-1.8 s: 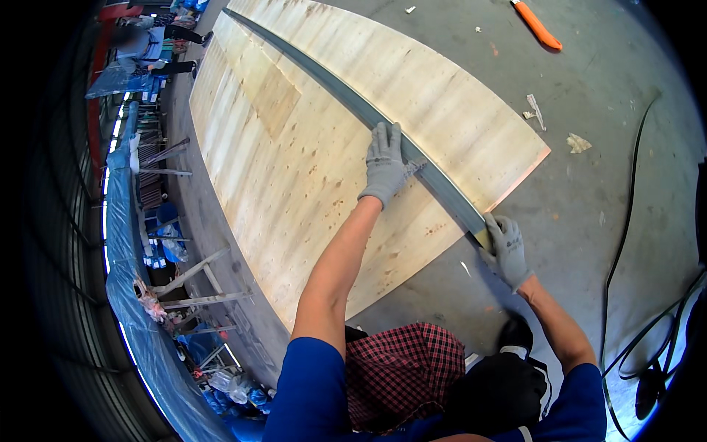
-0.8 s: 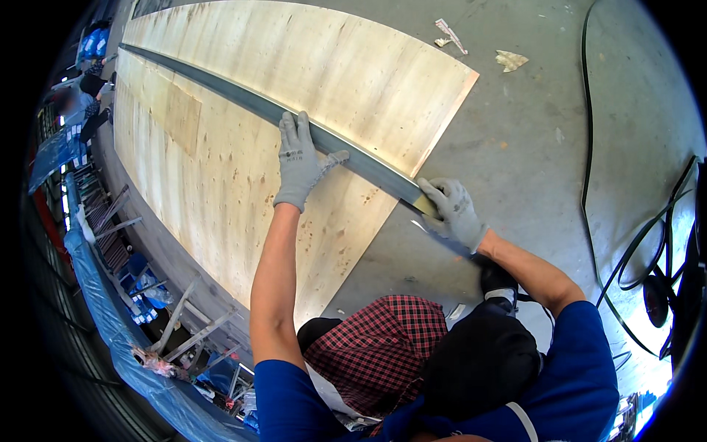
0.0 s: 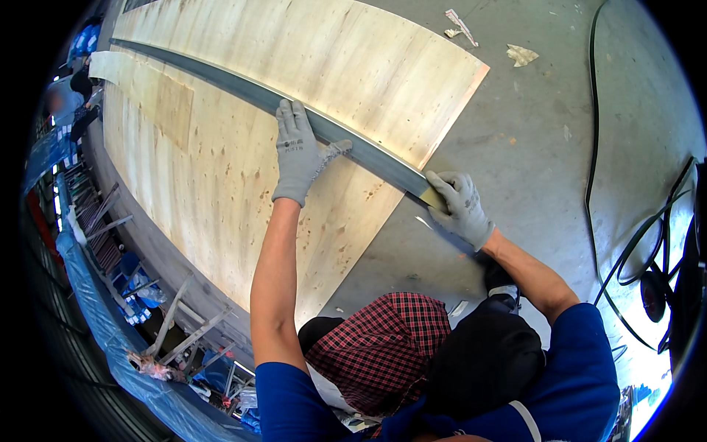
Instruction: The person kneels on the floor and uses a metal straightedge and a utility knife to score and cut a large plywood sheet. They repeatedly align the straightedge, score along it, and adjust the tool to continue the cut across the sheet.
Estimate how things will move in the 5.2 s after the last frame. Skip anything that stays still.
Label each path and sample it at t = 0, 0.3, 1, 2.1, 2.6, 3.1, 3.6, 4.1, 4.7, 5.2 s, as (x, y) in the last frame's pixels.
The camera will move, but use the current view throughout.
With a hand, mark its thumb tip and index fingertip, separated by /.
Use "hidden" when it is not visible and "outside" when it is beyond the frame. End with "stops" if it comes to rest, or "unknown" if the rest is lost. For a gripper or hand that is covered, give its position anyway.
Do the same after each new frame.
long metal straightedge: (265, 99) (263, 99) (247, 90) (235, 83) stops
left hand: (348, 143)/(293, 102) (347, 141)/(292, 101) (355, 139)/(298, 99) (365, 132)/(307, 93) unknown
right hand: (436, 208)/(431, 173) (436, 207)/(430, 172) (436, 204)/(431, 167) (440, 192)/(437, 158) stops

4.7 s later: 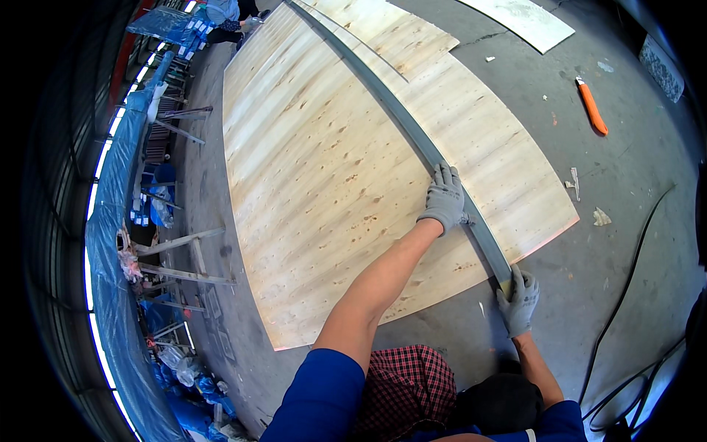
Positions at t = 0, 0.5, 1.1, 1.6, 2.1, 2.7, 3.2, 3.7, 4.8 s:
long metal straightedge: (405, 120) (406, 121) (407, 121) (406, 120) (409, 120) (436, 148) (425, 132) (440, 143) (472, 92)
right hand: (502, 292)/(515, 265) (502, 292)/(516, 265) (503, 291)/(517, 265) (502, 292)/(515, 265) (502, 293)/(515, 267) (499, 292)/(514, 266) (498, 290)/(514, 265) (511, 285)/(524, 260) (578, 216)/(589, 192)

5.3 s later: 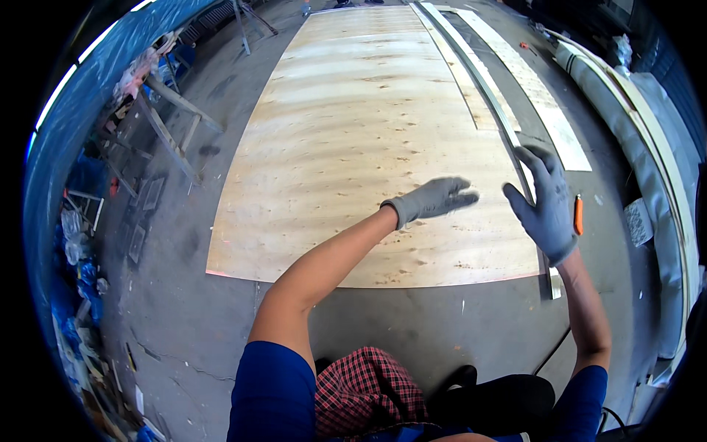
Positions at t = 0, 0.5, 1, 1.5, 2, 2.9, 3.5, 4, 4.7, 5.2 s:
long metal straightedge: (499, 115) (499, 115) (499, 115) (499, 115) (499, 115) (499, 115) (499, 115) (499, 115) (529, 155) (512, 152)
left hand: (476, 201)/(467, 190) (370, 80)/(394, 52) (480, 210)/(551, 188) (461, 238)/(531, 215) (433, 248)/(491, 217) (422, 213)/(454, 159) (432, 168)/(433, 121) (408, 243)/(397, 220) (395, 270)/(381, 241) unknown
right hand: (512, 186)/(521, 148) (417, 87)/(396, 37) (534, 286)/(513, 67) (524, 305)/(504, 78) (439, 264)/(469, 158) (391, 240)/(455, 234) (433, 201)/(454, 143) (542, 242)/(553, 235) (548, 264)/(553, 258) (523, 268)/(528, 266)

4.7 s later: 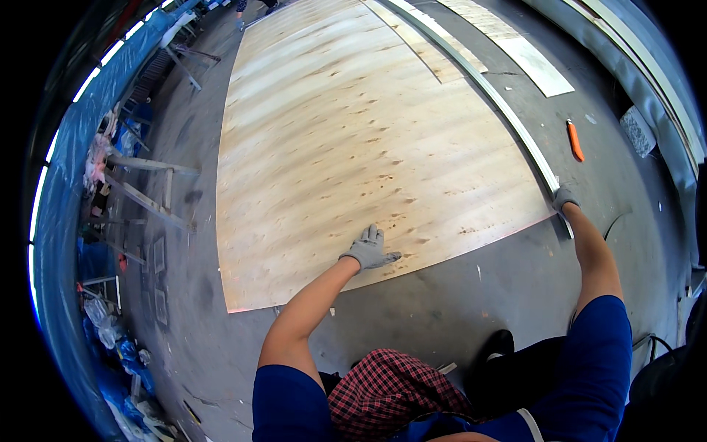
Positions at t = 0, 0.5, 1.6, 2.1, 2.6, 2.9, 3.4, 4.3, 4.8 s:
long metal straightedge: (495, 99) (471, 105) (472, 139) (467, 141) (460, 132) (462, 136) (470, 143) (464, 140) (465, 139)
right hand: (557, 201)/(560, 193) (531, 213)/(536, 209) (501, 332)/(511, 314) (486, 304)/(494, 288) (483, 292)/(493, 280) (483, 291)/(494, 282) (486, 298)/(499, 289) stops

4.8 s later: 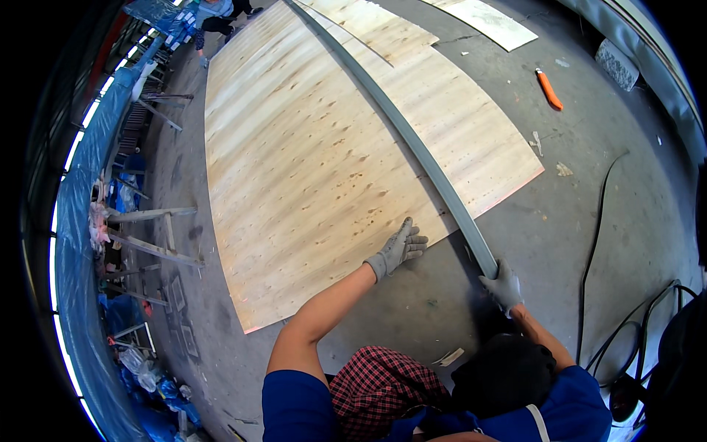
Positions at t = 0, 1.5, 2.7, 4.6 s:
long metal straightedge: (399, 122) (409, 110) (428, 129) (408, 109)
right hand: (482, 278)/(491, 266) (480, 230)/(491, 218) (484, 250)/(500, 234) (489, 249)/(504, 233)

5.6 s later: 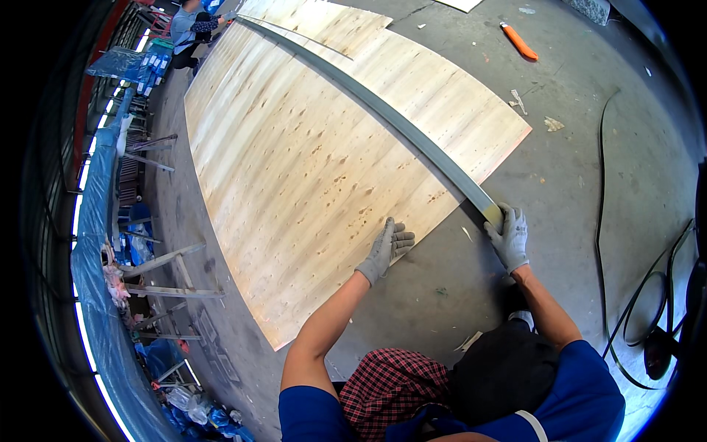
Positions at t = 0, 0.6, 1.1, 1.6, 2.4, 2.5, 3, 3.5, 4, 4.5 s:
long metal straightedge: (373, 102) (373, 101) (372, 101) (371, 101) (374, 104) (374, 105) (379, 105) (373, 97) (362, 90) (363, 93)

